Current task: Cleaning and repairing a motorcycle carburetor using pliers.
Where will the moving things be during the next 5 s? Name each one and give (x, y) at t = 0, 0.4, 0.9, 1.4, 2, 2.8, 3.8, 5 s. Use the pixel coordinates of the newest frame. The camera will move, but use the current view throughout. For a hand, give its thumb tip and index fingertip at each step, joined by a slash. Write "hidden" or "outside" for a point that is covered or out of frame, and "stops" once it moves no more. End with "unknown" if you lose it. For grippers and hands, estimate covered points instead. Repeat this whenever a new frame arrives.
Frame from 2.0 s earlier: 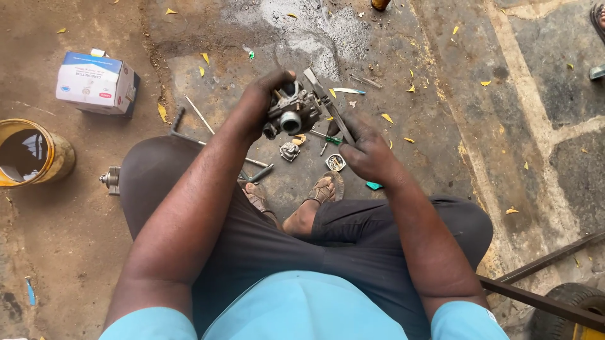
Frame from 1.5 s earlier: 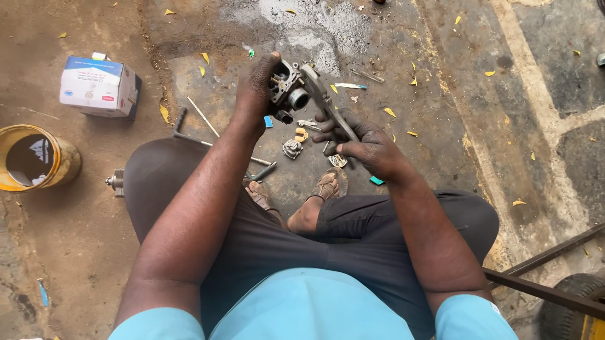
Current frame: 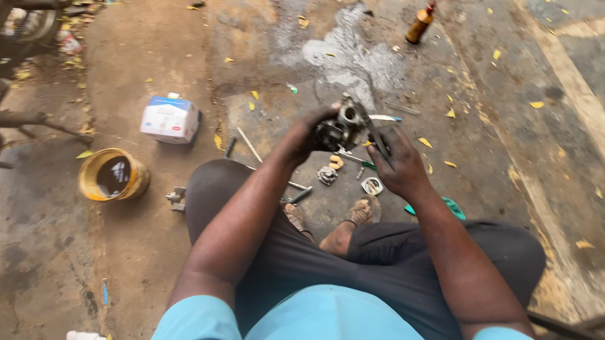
metal carburetor body: (340, 126) (332, 124) (329, 121) (338, 136) (335, 134) (339, 134) (348, 125) (357, 117)
steel pliers: (371, 127) (379, 116) (379, 116) (365, 124) (379, 120) (364, 121) (401, 104) (423, 105)
left hand: (335, 106)/(350, 122) (323, 103)/(340, 110) (318, 96)/(333, 106) (333, 112)/(339, 104) (340, 122)/(340, 117) (341, 120)/(341, 106) (347, 121)/(354, 97) (377, 145)/(363, 95)
right hand: (372, 147)/(377, 134) (381, 141)/(384, 131) (380, 142)/(387, 129) (382, 142)/(386, 133) (379, 141)/(387, 133) (378, 143)/(384, 130) (392, 133)/(407, 118) (379, 146)/(392, 122)

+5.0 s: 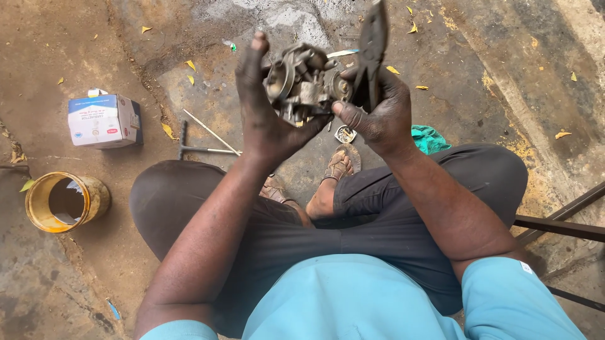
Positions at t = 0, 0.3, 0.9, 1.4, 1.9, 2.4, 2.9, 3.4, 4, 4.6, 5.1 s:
metal carburetor body: (302, 85) (305, 77) (298, 88) (281, 78) (277, 75) (270, 74) (270, 78) (269, 81) (297, 91) (331, 126) (310, 114)
steel pliers: (371, 55) (375, 53) (359, 56) (330, 74) (327, 74) (317, 83) (323, 83) (322, 88) (380, 53) (364, 59) (345, 78)
left hand: (332, 111)/(296, 61) (323, 115)/(262, 36) (292, 91)/(290, 58) (252, 48)/(287, 59) (241, 45)/(280, 52) (239, 48)/(277, 54) (233, 53)/(268, 53) (235, 54)/(266, 55) (271, 107)/(289, 55) (323, 142)/(313, 72) (315, 118)/(307, 83)
right hand: (334, 112)/(343, 81) (342, 96)/(347, 71) (346, 81)/(342, 67) (343, 103)/(345, 78) (345, 103)/(338, 71) (338, 108)/(334, 79) (343, 110)/(337, 82) (345, 111)/(341, 86) (355, 102)/(349, 90) (345, 107)/(344, 88) (349, 103)/(354, 83)

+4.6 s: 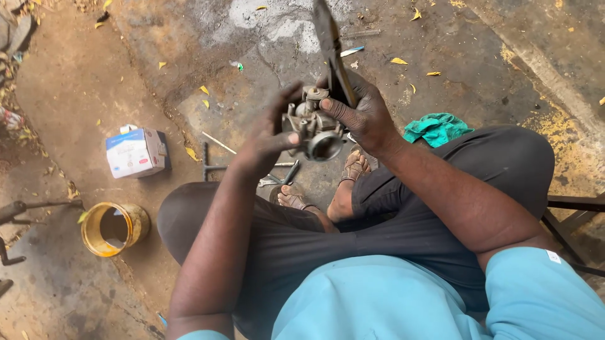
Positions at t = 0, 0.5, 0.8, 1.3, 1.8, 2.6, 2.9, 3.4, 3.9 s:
metal carburetor body: (314, 125) (297, 117) (289, 121) (288, 122) (288, 120) (286, 119) (284, 119) (281, 114) (289, 113)
steel pliers: (333, 52) (323, 75) (311, 100) (306, 101) (309, 100) (302, 97) (303, 93) (306, 98) (320, 83)
left hand: (304, 141)/(291, 75) (299, 119)/(292, 87) (295, 123)/(287, 91) (300, 118)/(289, 105) (299, 118)/(286, 103) (296, 115)/(285, 100) (296, 117)/(284, 99) (293, 118)/(284, 97) (309, 136)/(279, 93)
right hand: (323, 103)/(321, 85) (332, 99)/(334, 77) (335, 121)/(325, 97) (337, 117)/(322, 94) (336, 112)/(318, 88) (336, 114)/(314, 90) (336, 114)/(319, 91) (326, 111)/(310, 88) (334, 103)/(328, 81)

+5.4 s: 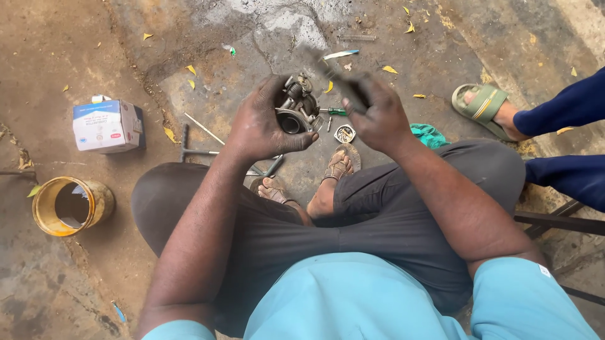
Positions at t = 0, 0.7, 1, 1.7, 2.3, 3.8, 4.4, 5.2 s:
metal carburetor body: (298, 106) (300, 106) (300, 104) (289, 106) (283, 99) (258, 88) stops
steel pliers: (336, 78) (336, 94) (340, 89) (318, 91) (310, 84) (307, 107) (307, 106) (325, 80)
left hand: (315, 141)/(295, 81) (308, 144)/(301, 84) (315, 130)/(320, 87) (302, 130)/(286, 75) (300, 131)/(279, 73) (271, 116)/(257, 62) (273, 122)/(259, 64) (253, 78)/(266, 68)
right hand: (346, 108)/(338, 88) (339, 107)/(339, 86) (353, 116)/(358, 95) (336, 110)/(332, 84) (331, 97)/(331, 81) (336, 127)/(313, 121) (336, 126)/(316, 121) (333, 103)/(332, 91)

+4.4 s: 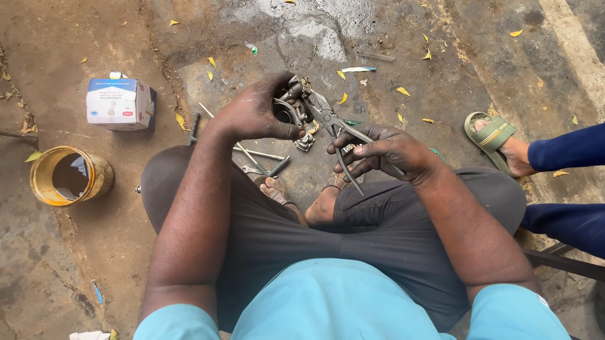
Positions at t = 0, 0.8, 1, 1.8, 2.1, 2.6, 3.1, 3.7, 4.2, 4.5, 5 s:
metal carburetor body: (294, 104) (295, 101) (297, 104) (294, 95) (299, 108) (310, 114) (312, 114) (314, 116) (313, 116) (315, 115) (315, 109)
steel pliers: (336, 127) (357, 106) (346, 93) (348, 89) (335, 94) (330, 102) (337, 96) (333, 101) (331, 104) (333, 104) (333, 99)
left hand: (300, 135)/(295, 78) (291, 92)/(300, 82) (291, 82)/(300, 90) (283, 59)/(302, 85) (302, 75)/(298, 97) (329, 126)/(312, 105) (333, 120)/(307, 99) (332, 123)/(308, 105) (333, 124)/(312, 102) (332, 122)/(313, 103) (332, 120)/(307, 93)
right hand: (361, 150)/(340, 141) (360, 128)/(362, 118) (354, 126)/(358, 112) (356, 124)/(353, 109) (354, 132)/(352, 108) (352, 133)/(350, 112) (354, 132)/(354, 111) (356, 133)/(353, 113) stops

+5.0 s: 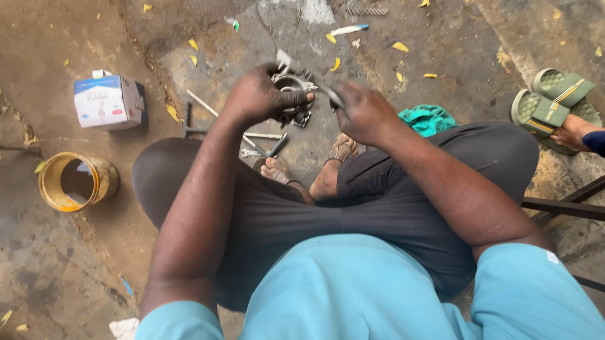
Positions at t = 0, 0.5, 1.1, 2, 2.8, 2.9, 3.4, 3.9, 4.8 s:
steel pliers: (310, 80) (350, 47) (323, 71) (315, 79) (341, 68) (353, 57) (316, 80) (333, 57) (318, 79)
left hand: (311, 103)/(284, 80) (319, 130)/(289, 73) (319, 128)/(294, 68) (314, 124)/(292, 70) (316, 122)/(294, 69) stops
right hand: (341, 109)/(335, 94) (355, 88)/(355, 79) (346, 104)/(342, 72) (342, 103)/(340, 73) (346, 104)/(348, 70) (346, 101)/(347, 72) (341, 105)/(341, 76) (343, 100)/(343, 68) (347, 97)/(344, 67)

